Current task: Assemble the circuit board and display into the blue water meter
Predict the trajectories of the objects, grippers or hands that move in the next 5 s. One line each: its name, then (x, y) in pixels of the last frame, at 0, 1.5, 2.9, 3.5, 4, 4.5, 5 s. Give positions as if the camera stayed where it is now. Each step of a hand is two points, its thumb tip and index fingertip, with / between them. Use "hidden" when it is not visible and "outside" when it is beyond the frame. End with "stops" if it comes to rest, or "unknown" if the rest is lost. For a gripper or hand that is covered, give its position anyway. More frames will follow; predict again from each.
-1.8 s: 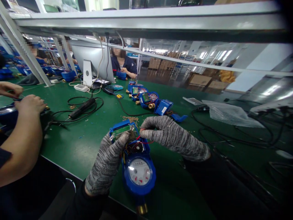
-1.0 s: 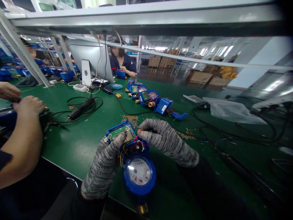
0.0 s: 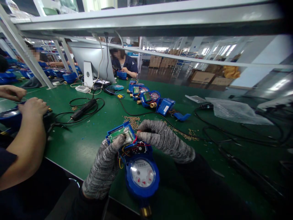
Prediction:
blue display module with green circuit board: (121, 134) (124, 135) (128, 136) (127, 137) (128, 137) stops
left hand: (124, 135)/(127, 138) (132, 141)/(131, 134) (136, 143)/(134, 136) (135, 142)/(133, 135) (132, 140)/(137, 132) (136, 141)/(141, 133) (139, 139)/(140, 134)
right hand: (137, 134)/(138, 136) (145, 143)/(140, 140) (146, 149)/(148, 142) (145, 148)/(146, 143) (149, 146)/(149, 143) (152, 148)/(150, 149) (152, 144)/(149, 144)

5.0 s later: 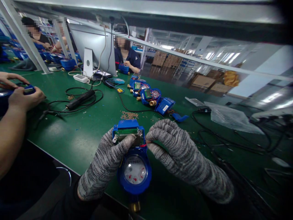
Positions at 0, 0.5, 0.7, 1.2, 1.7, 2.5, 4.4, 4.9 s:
blue display module with green circuit board: (128, 134) (128, 135) (128, 135) (124, 135) (126, 133) (117, 134) hidden (122, 159)
left hand: (137, 135)/(138, 130) (137, 135)/(138, 127) (135, 136)/(139, 128) (127, 135)/(127, 139) (130, 129)/(135, 129) (122, 138)/(120, 124) unknown
right hand: (150, 142)/(148, 142) (152, 139)/(149, 138) (150, 140)/(149, 142) (141, 143)/(142, 143) (138, 135)/(141, 135) (143, 149)/(144, 145) (148, 166)/(147, 151) (153, 168)/(152, 150)

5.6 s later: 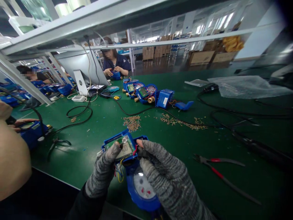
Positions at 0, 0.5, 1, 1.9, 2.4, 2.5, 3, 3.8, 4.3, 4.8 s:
blue display module with green circuit board: (119, 146) (119, 146) (120, 146) (119, 149) (122, 146) (122, 146) (125, 145) (131, 144) (142, 144) (129, 146)
left hand: (118, 146)/(120, 143) (112, 148)/(112, 145) (117, 146)/(118, 142) (119, 146)/(118, 145) (115, 146)/(116, 142) (115, 147)/(116, 142) (129, 147)/(133, 141) (134, 151)/(143, 144) (124, 163)/(127, 160) (122, 165)/(115, 179)
right hand: (144, 160)/(139, 144) (142, 153)/(138, 147) (143, 156)/(140, 149) (140, 152)/(137, 150) (144, 155)/(142, 151) (144, 155)/(142, 151) (144, 150)/(142, 150) (146, 153)/(143, 144) (148, 146)/(145, 142) (136, 149)/(138, 144)

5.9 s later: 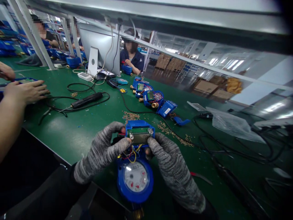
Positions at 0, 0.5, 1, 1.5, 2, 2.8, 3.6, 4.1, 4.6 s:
blue display module with green circuit board: (140, 133) (143, 133) (145, 134) (145, 136) (146, 135) (142, 136) stops
left hand: (127, 139)/(123, 137) (132, 156)/(133, 154) (136, 159)/(135, 153) (136, 156)/(138, 153) (132, 155)/(133, 152) (136, 152)/(137, 158) (129, 149)/(126, 145) (136, 151)/(135, 149) (129, 148)/(130, 148)
right hand: (148, 137)/(145, 140) (153, 141)/(146, 144) (157, 143)/(149, 147) (158, 144)/(150, 147) (156, 143)/(150, 148) (155, 147)/(148, 148) (157, 145)/(149, 148) (154, 144)/(147, 146) (155, 146)/(148, 147)

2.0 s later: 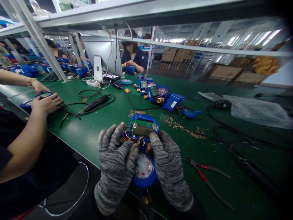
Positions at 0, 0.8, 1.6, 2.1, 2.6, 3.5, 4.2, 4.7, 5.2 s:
blue display module with green circuit board: (144, 126) (140, 128) (144, 128) (142, 129) (144, 129) (143, 130) (143, 129) (141, 131) (140, 132)
left hand: (133, 145)/(134, 143) (135, 142)/(137, 146) (129, 140)/(126, 136) (136, 141)/(135, 139) (130, 139)/(131, 139) unknown
right hand: (153, 133)/(149, 138) (152, 136)/(146, 138) (155, 135)/(149, 139) (152, 134)/(147, 137) (154, 136)/(149, 138) (154, 138)/(148, 137) (151, 132)/(147, 140) (150, 133)/(152, 147) (149, 131)/(152, 147)

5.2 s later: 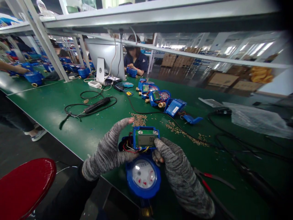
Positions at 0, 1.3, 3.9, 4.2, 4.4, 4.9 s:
blue display module with green circuit board: (146, 138) (146, 137) (143, 136) (141, 137) (139, 138) (137, 139)
left hand: (138, 152)/(134, 125) (139, 157)/(147, 149) (138, 155)/(133, 127) (140, 153)/(134, 125) (141, 152)/(131, 126) (136, 150)/(128, 129)

